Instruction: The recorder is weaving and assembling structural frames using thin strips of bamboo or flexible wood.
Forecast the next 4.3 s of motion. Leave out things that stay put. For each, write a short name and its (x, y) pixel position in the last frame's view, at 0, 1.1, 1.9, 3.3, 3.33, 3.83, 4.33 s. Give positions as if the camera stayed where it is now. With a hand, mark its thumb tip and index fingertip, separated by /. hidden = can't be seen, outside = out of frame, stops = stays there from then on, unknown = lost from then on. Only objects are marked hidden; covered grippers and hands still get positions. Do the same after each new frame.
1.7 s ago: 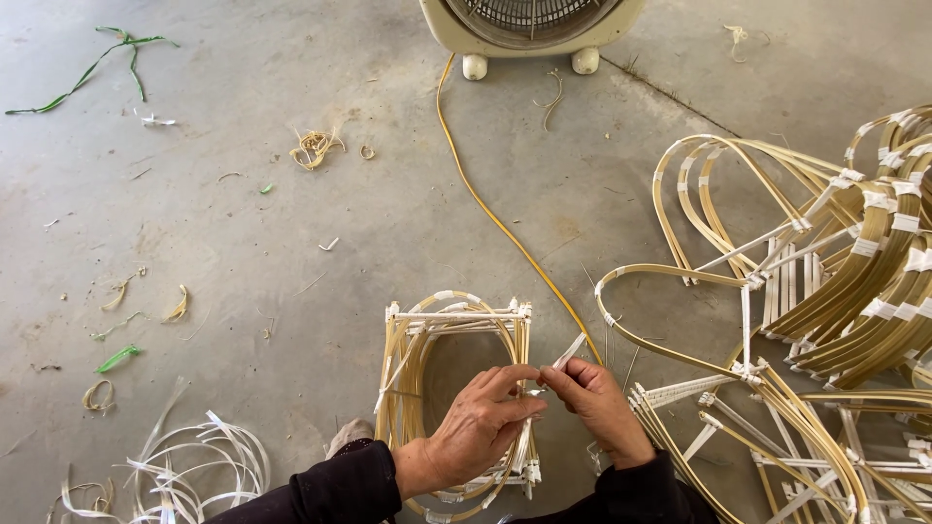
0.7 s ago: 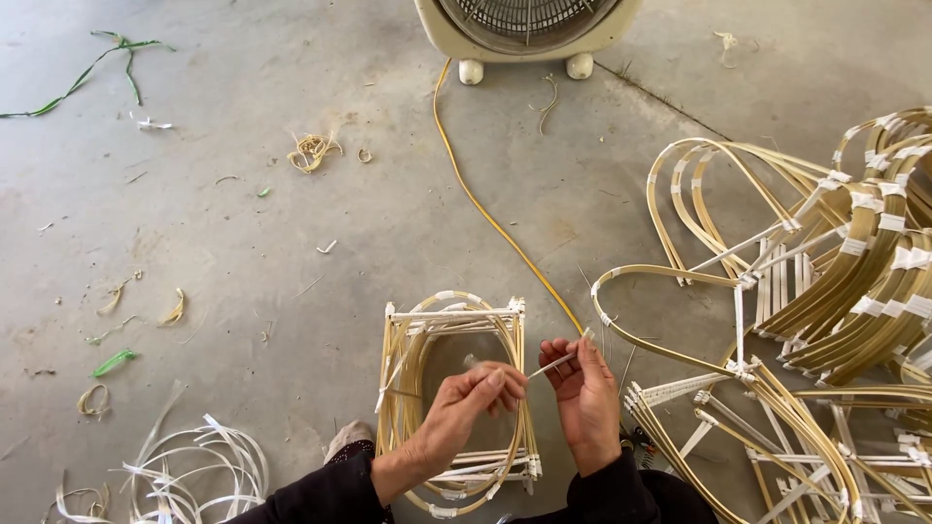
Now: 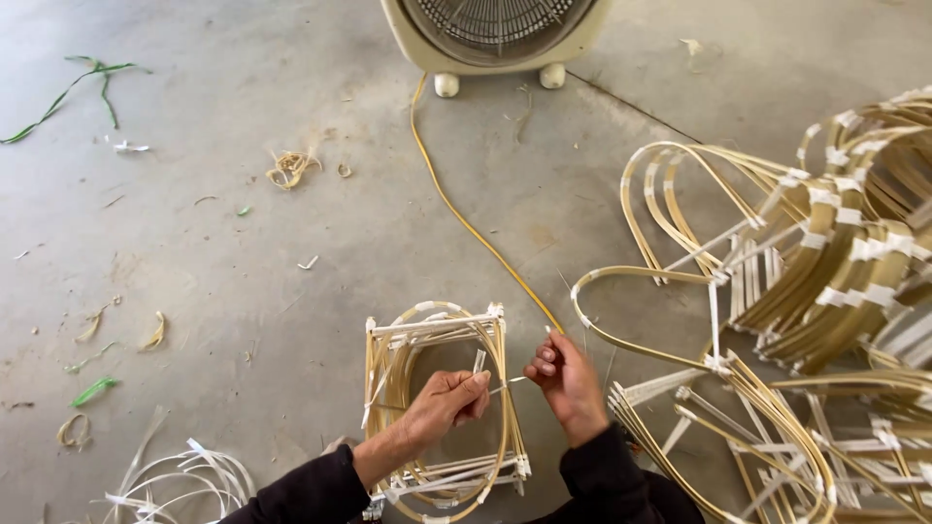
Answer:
bundle of stacked bamboo frames: (441, 408) (441, 408) (441, 408) (454, 406) (454, 405) (461, 384) (466, 393)
short white plastic tie strip: (508, 383) (537, 361) (520, 375) hidden hidden hidden hidden
left hand: (484, 370)/(473, 410) (516, 382)/(511, 379) (511, 377)/(508, 375) (465, 331)/(468, 287) (461, 329)/(464, 290) (393, 383)/(374, 333) (388, 394)/(389, 331)
right hand: (549, 330)/(552, 346) (537, 374)/(531, 376) (525, 379)/(522, 380) (566, 339)/(570, 327) (569, 339)/(571, 327) (557, 321)/(553, 301) (550, 331)/(543, 316)

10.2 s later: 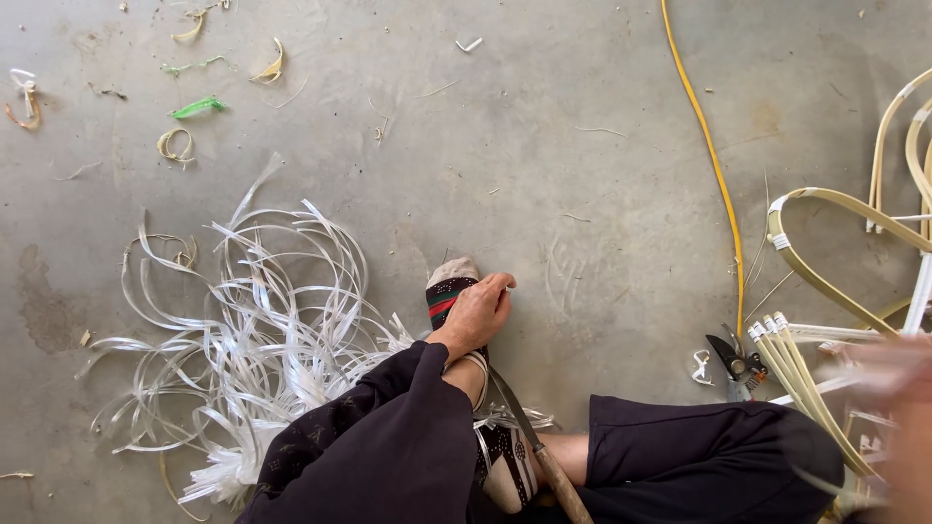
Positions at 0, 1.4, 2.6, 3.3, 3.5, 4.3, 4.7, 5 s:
long white plastic strip: (859, 378) (854, 357) (586, 266) (583, 259) (598, 288) (557, 220) stops
long knife with wooden handle: (536, 444) (536, 444) hidden hidden hidden (520, 406) (582, 417) outside
arched bamboo frame: hidden hidden (880, 250) (599, 316) (613, 337) (578, 261) stops
left hand: (505, 296)/(510, 285) (620, 320)/(630, 247) (543, 259)/(537, 264) (567, 260)/(568, 278) (589, 276)/(584, 301) (548, 245)/(542, 205) (523, 276)/(524, 246) (533, 279)/(536, 249)
right hand: (717, 403)/(708, 399) outside (899, 304)/(923, 299) (714, 293)/(692, 272) (602, 326)/(611, 266) (564, 414)/(567, 393) (615, 478)/(601, 458) outside

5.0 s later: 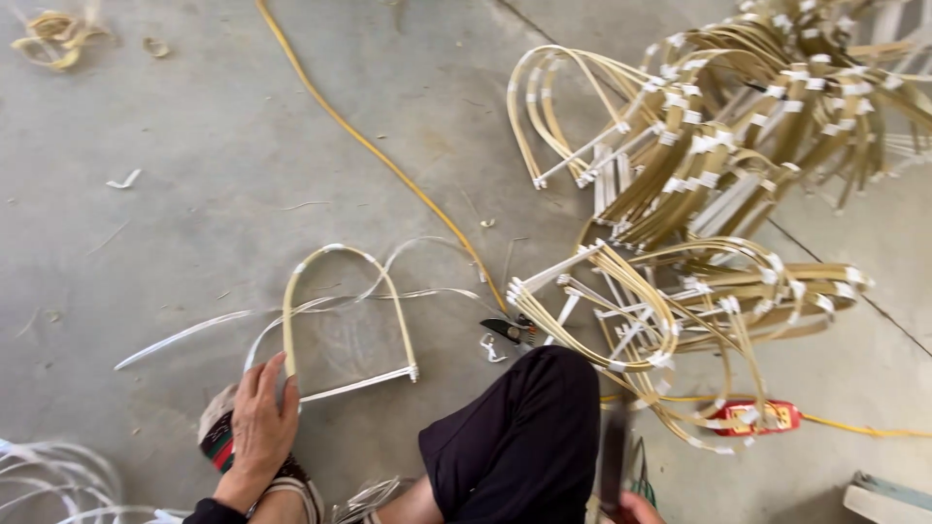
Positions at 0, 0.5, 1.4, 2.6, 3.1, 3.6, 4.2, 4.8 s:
arched bamboo frame: (594, 306) (594, 306) (349, 277) (328, 329) (349, 336) (343, 337) hidden hidden
arched bamboo frame: hidden hidden hidden hidden (694, 317) (638, 305) (337, 342) (343, 336)
arched bamboo frame: hidden hidden hidden hidden hidden hidden (663, 336) (682, 370)
left hand: (293, 382)/(280, 353) (298, 388)/(286, 359) (356, 423)/(359, 400) (219, 366)/(227, 326) (290, 356)/(271, 328) (286, 359)/(267, 334) (266, 338)/(277, 323) (286, 349)/(270, 321)
right hand: (609, 482)/(593, 483) (641, 427)/(635, 412) (393, 397)/(381, 318) (398, 320)/(385, 301) (475, 317)/(480, 292) (645, 305)/(650, 296) (401, 306)/(408, 301) (623, 335)/(644, 334)

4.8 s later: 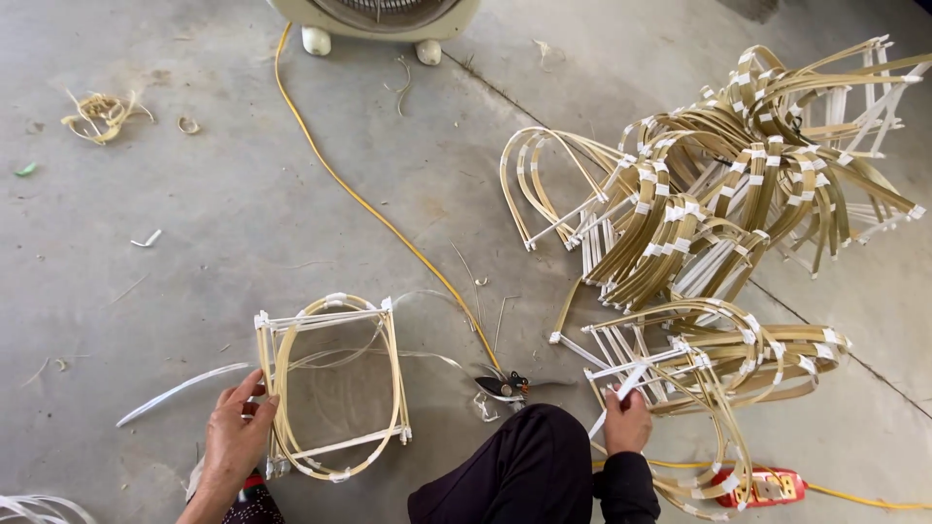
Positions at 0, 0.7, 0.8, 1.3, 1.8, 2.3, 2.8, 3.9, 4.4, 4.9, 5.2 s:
arched bamboo frame: (667, 422) (476, 350) (408, 369) (331, 355) (331, 399) (330, 388) (330, 388) hidden hidden hidden hidden
arched bamboo frame: hidden hidden hidden hidden hidden (629, 357) (594, 296) (336, 388) stops
arched bamboo frame: hidden hidden hidden hidden hidden hidden hidden (619, 374) (639, 377) (635, 348) (475, 333)
left hand: (274, 399)/(260, 370) (347, 449)/(302, 364) (341, 455)/(309, 386) (250, 411)/(256, 374) (255, 376)/(264, 359) (279, 387)/(258, 347) (274, 383)/(260, 350) (266, 398)/(254, 368) (258, 399)/(242, 372) (250, 397)/(243, 372) (239, 390)/(248, 368)
right hand: (609, 386)/(630, 385) (550, 339)/(533, 318) (493, 322)/(464, 308) (423, 355)/(422, 324) (420, 398)/(405, 379) (566, 363)/(575, 344) (599, 354)/(596, 341) (396, 381)/(401, 354) (575, 368)/(589, 349) (606, 380)/(614, 370) (515, 389)/(513, 371)

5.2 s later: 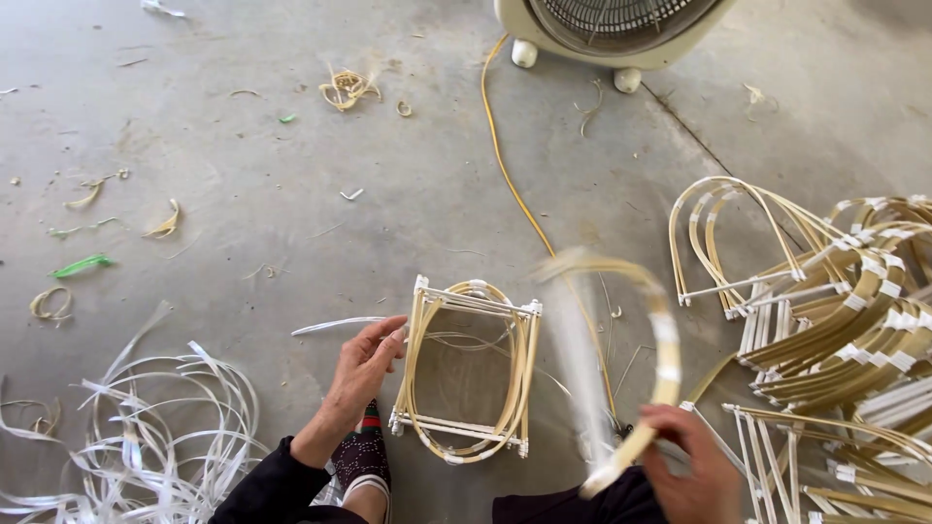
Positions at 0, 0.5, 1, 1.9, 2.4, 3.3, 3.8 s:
arched bamboo frame: (615, 367) (457, 367) (472, 369) hidden hidden hidden hidden
arched bamboo frame: (730, 239) (730, 239) (745, 239) (552, 362) (461, 374) (467, 368) (467, 368)
arched bamboo frame: hidden hidden hidden (733, 231) (733, 231) (704, 259) (676, 279)
arched bamboo frame: hidden hidden hidden hidden hidden (710, 266) (649, 364)
arched bamboo frame: hidden hidden hidden hidden hidden (717, 270) (627, 329)
left hand: (399, 337)/(408, 322) (406, 360)/(403, 328) (387, 359)/(387, 337) (425, 347)/(441, 330) (413, 355)/(401, 314) (397, 359)/(393, 327) (402, 345)/(401, 318)
right hand: (644, 439)/(650, 420) (565, 343)/(554, 324) (713, 311)/(716, 277) (557, 303)/(558, 285) (452, 276)/(454, 235) (725, 278)/(747, 292) (765, 344)/(753, 335)

